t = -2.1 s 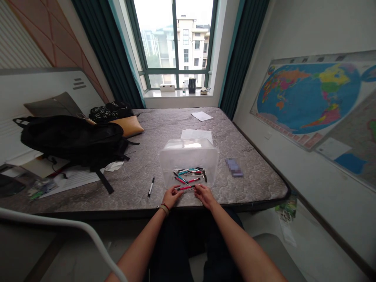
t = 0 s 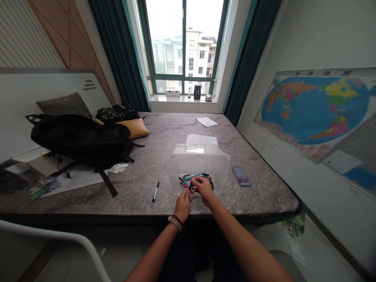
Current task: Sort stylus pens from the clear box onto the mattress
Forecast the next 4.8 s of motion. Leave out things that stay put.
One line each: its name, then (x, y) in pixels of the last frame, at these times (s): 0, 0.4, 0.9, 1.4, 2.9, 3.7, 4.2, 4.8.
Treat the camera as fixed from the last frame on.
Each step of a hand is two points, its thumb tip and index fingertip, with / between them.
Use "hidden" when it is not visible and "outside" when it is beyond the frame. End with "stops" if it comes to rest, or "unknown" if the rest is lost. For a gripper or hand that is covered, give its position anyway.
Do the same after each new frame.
red pen with black grip: (190, 190) (191, 188) (194, 191) (182, 186) (184, 192) stops
left hand: (190, 190)/(194, 194) (193, 189)/(196, 193) (195, 192)/(198, 195) (184, 188)/(185, 186) (184, 194)/(184, 196) stops
right hand: (191, 180)/(192, 181) (195, 178)/(193, 179) (196, 181)/(195, 184) (198, 193)/(197, 196) (200, 175)/(199, 174) (193, 180)/(192, 181) (192, 178)/(190, 178) (190, 183)/(189, 183)

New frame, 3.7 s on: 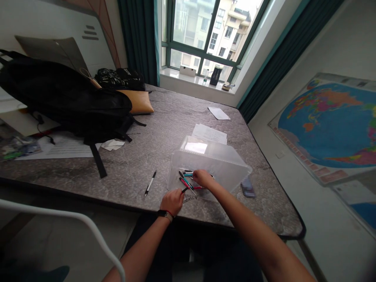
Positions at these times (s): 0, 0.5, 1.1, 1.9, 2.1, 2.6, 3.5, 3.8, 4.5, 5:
red pen with black grip: (183, 191) (182, 191) (183, 192) (184, 192) (183, 191) (184, 192) (183, 191) (177, 193) (185, 200) (188, 201)
left hand: (183, 193)/(182, 196) (183, 193)/(182, 196) (183, 193)/(181, 196) (183, 194)/(182, 196) (183, 194)/(182, 196) (183, 194)/(182, 197) (183, 194)/(182, 195) (182, 194)/(184, 192) (183, 191)/(191, 187) (185, 192)/(188, 186)
right hand: (194, 179)/(193, 179) (194, 176)/(191, 176) (193, 185)/(190, 183) (188, 185)/(191, 191) (189, 187)/(190, 189) (188, 186)/(190, 190) (205, 200)/(203, 208) (206, 198)/(206, 207) (207, 200)/(206, 206) (195, 210)/(194, 202)

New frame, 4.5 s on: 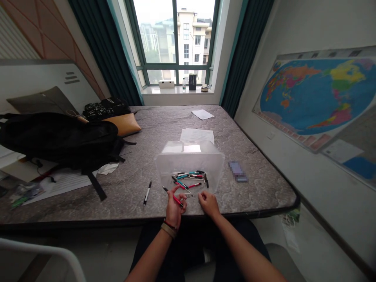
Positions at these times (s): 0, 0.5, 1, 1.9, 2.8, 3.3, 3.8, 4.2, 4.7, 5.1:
red pen with black grip: (175, 198) (180, 199) (187, 198) (177, 187) (172, 188) (174, 190) stops
left hand: (170, 190)/(180, 185) (175, 191)/(180, 186) (186, 203)/(186, 198) (180, 190)/(179, 193) (175, 191)/(176, 194) (178, 191)/(177, 198) (171, 189)/(175, 195) (172, 191)/(175, 196) (173, 193)/(177, 198) (174, 193)/(177, 198)
right hand: (200, 194)/(200, 200) (186, 204)/(186, 198) (193, 191)/(194, 193) (196, 196)/(196, 199) (197, 197)/(197, 198) (197, 197)/(197, 198) (194, 187)/(193, 186) (181, 178)/(181, 180) stops

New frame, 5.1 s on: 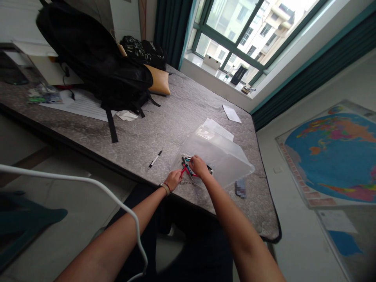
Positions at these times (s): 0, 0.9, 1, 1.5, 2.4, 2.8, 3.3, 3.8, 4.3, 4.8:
red pen with black grip: (183, 172) (186, 175) stops
right hand: (191, 163)/(191, 163) (196, 170)/(193, 171) (195, 171)/(193, 171) (195, 170)/(192, 172) (194, 168)/(194, 177) (195, 170)/(194, 172) (196, 173)/(195, 176) (197, 173)/(195, 172) (196, 171)/(195, 172) (195, 170)/(195, 173)

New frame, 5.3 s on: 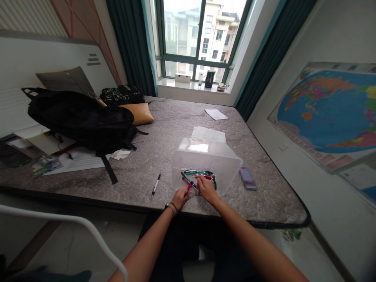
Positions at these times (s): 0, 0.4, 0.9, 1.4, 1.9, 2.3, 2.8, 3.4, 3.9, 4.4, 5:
red pen with black grip: (189, 188) (186, 186) (191, 197) (191, 224) (149, 198) (156, 180) stops
white pen barrel: hidden hidden hidden hidden hidden hidden hidden hidden (191, 172) (192, 172) (178, 195)
left hand: (188, 188)/(189, 196) (189, 190)/(190, 186) (199, 200)/(191, 205) (198, 238)/(191, 226) (166, 223)/(164, 220) (152, 191)/(159, 192) (145, 193)/(158, 184) (192, 183)/(196, 181) (189, 172)/(190, 173) (192, 172)/(192, 173) (183, 194)/(181, 195)
right hand: (199, 179)/(196, 180) (211, 200)/(211, 205) stops

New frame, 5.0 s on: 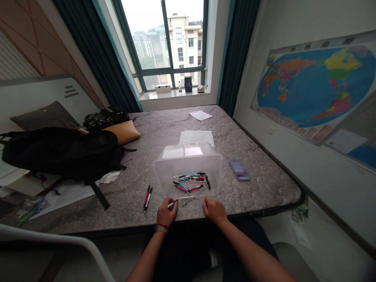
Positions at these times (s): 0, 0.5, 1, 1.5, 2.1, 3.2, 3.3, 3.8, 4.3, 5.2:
white pen barrel: (172, 204) (172, 208) (173, 206) (173, 208) (173, 207) (184, 201) stops
thin pen refill: hidden hidden hidden hidden (172, 177) (187, 190) (187, 190) stops
left hand: (176, 203)/(175, 204) (175, 204)/(175, 204) (175, 203)/(175, 205) (174, 204)/(175, 204) (174, 204)/(175, 204) (180, 204)/(183, 204) stops
right hand: (206, 202)/(206, 204) (205, 199)/(206, 203) (184, 177)/(183, 177) (177, 177)/(176, 178) (176, 176)/(175, 175) (189, 184)/(192, 185) (188, 184)/(192, 185) stops

